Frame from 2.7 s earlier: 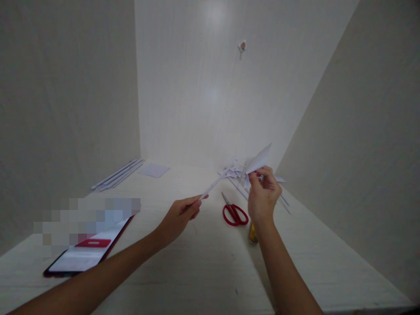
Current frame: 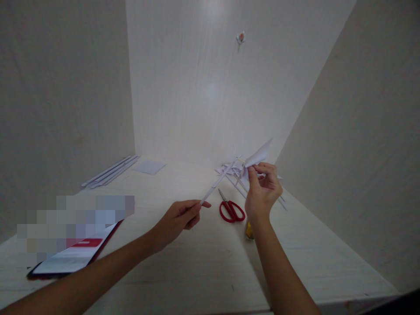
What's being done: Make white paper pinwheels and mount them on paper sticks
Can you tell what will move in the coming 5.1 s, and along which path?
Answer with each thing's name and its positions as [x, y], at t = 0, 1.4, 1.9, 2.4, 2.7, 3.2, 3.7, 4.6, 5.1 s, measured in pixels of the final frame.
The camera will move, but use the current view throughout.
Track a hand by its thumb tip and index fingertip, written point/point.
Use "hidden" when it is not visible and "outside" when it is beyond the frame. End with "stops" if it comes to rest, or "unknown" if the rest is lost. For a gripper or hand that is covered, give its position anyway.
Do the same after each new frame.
white paper pinwheel on a stick: [238, 162] [235, 166] [214, 156] [191, 146] [183, 145] [188, 149] [191, 156] [246, 168] [246, 172]
left hand: [204, 205]/[210, 207] [204, 205]/[209, 210] [201, 199]/[205, 205] [191, 186]/[194, 194] [186, 183]/[191, 190] [189, 185]/[193, 194] [191, 190]/[195, 196] [190, 193]/[194, 192] [193, 196]/[198, 195]
right hand: [249, 167]/[250, 168] [245, 166]/[246, 164] [252, 169]/[251, 168] [195, 195]/[194, 201] [190, 202]/[190, 216] [183, 207]/[188, 219] [183, 210]/[189, 224] [253, 189]/[256, 197] [253, 191]/[255, 193]

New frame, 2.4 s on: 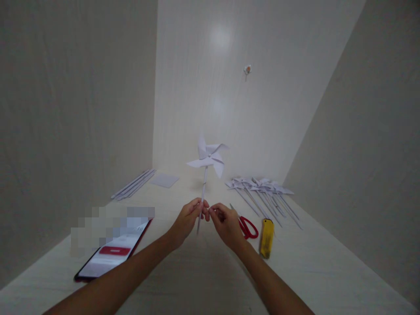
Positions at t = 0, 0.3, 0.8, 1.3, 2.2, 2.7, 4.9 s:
white paper pinwheel on a stick: [207, 164] [199, 163] [203, 166] [205, 173] [256, 183] [257, 187] hidden
left hand: [207, 201]/[209, 208] [202, 198]/[206, 205] [205, 201]/[208, 208] [206, 205]/[209, 210] [206, 207]/[208, 206] [209, 211]/[212, 210] [219, 236]/[224, 236]
right hand: [210, 210]/[208, 215] [205, 216]/[205, 230] [199, 221]/[203, 233] [199, 224]/[205, 238] [264, 205]/[268, 213] [265, 206]/[267, 208] [165, 187]/[166, 184]

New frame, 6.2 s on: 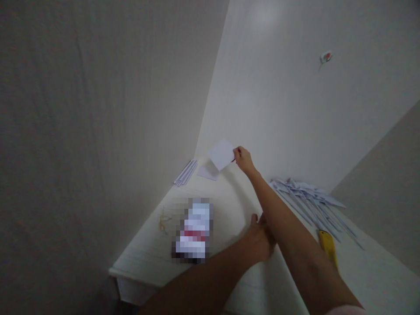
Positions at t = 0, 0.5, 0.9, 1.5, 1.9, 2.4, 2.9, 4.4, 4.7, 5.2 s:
square sheet of white paper: [222, 155] [293, 191] [287, 212] [284, 228] [282, 238] [278, 252] [282, 269] [293, 285] stops
yellow utility knife: [327, 248] [327, 248] [327, 248] [327, 248] [327, 248] [327, 248] [327, 248] [350, 248] [331, 240] [273, 215]
left hand: [274, 239]/[275, 235] [273, 220]/[276, 223] [280, 229]/[284, 232] [263, 215]/[266, 196] [280, 248]/[283, 248] [273, 277]/[279, 271] [268, 280]/[275, 276] [272, 292]/[281, 283] [277, 294]/[282, 284] [277, 294]/[281, 288]
right hand: [234, 149]/[231, 154] [310, 201]/[308, 205] [299, 215]/[299, 219] [299, 228]/[295, 231] [297, 258]/[287, 243] [292, 256]/[291, 259] [288, 254]/[288, 263] [346, 237]/[334, 236] [327, 233]/[321, 220] [272, 210]/[267, 196]

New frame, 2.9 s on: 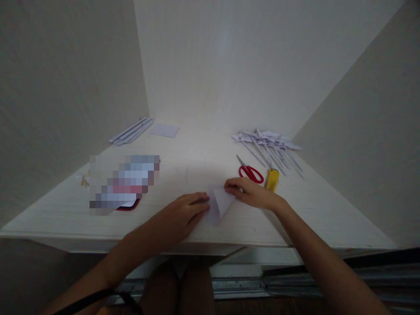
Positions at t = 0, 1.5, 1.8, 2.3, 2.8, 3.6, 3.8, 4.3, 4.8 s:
square sheet of white paper: [220, 202] [229, 212] [229, 212] [229, 212] [229, 212] [226, 213] [224, 216] [221, 207] [213, 206]
yellow utility knife: [272, 181] [280, 175] [264, 171] [221, 160] [204, 162] stops
left hand: [200, 212]/[211, 208] [202, 219]/[214, 212] [204, 220]/[214, 213] [204, 221]/[213, 216] [204, 221]/[211, 218] [204, 219]/[210, 215] [204, 220]/[210, 211] [204, 219]/[212, 218] [198, 214]/[209, 211]
right hand: [226, 190]/[227, 197] [277, 166]/[270, 168] [260, 165]/[261, 155] [219, 155]/[216, 143] [209, 154]/[205, 153] [252, 248]/[235, 214] [246, 250]/[232, 217] [230, 206]/[227, 204] [219, 198]/[215, 194]

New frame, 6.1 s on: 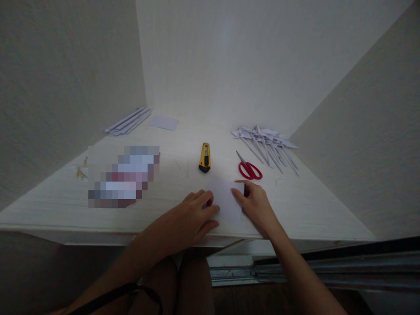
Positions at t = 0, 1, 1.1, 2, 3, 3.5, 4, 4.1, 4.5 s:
square sheet of white paper: [225, 199] [217, 190] [214, 191] [209, 197] [207, 199] stops
left hand: [216, 222]/[217, 215] [202, 211]/[210, 210] [201, 210]/[210, 209] [198, 212]/[204, 212] [196, 210]/[206, 203] [195, 213]/[205, 205] stops
right hand: [233, 189]/[233, 187] [227, 198]/[217, 179] [224, 199]/[215, 179] [219, 209]/[206, 190] [218, 211]/[205, 191] stops

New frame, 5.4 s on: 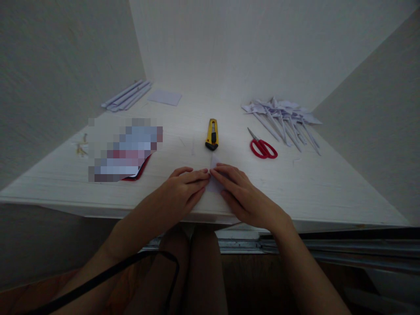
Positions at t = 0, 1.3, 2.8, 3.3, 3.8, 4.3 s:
square sheet of white paper: [215, 181] [215, 181] [216, 181] [224, 179] [228, 181] [252, 114]
left hand: [203, 189]/[212, 186] [200, 192]/[216, 185] [208, 198]/[214, 190] [208, 197]/[213, 189] [209, 198]/[217, 187] [249, 108]/[240, 88]
right hand: [225, 194]/[208, 171] [225, 194]/[209, 173] [221, 185]/[212, 162] [233, 170]/[219, 155] [238, 189]/[222, 178] [263, 112]/[248, 106]

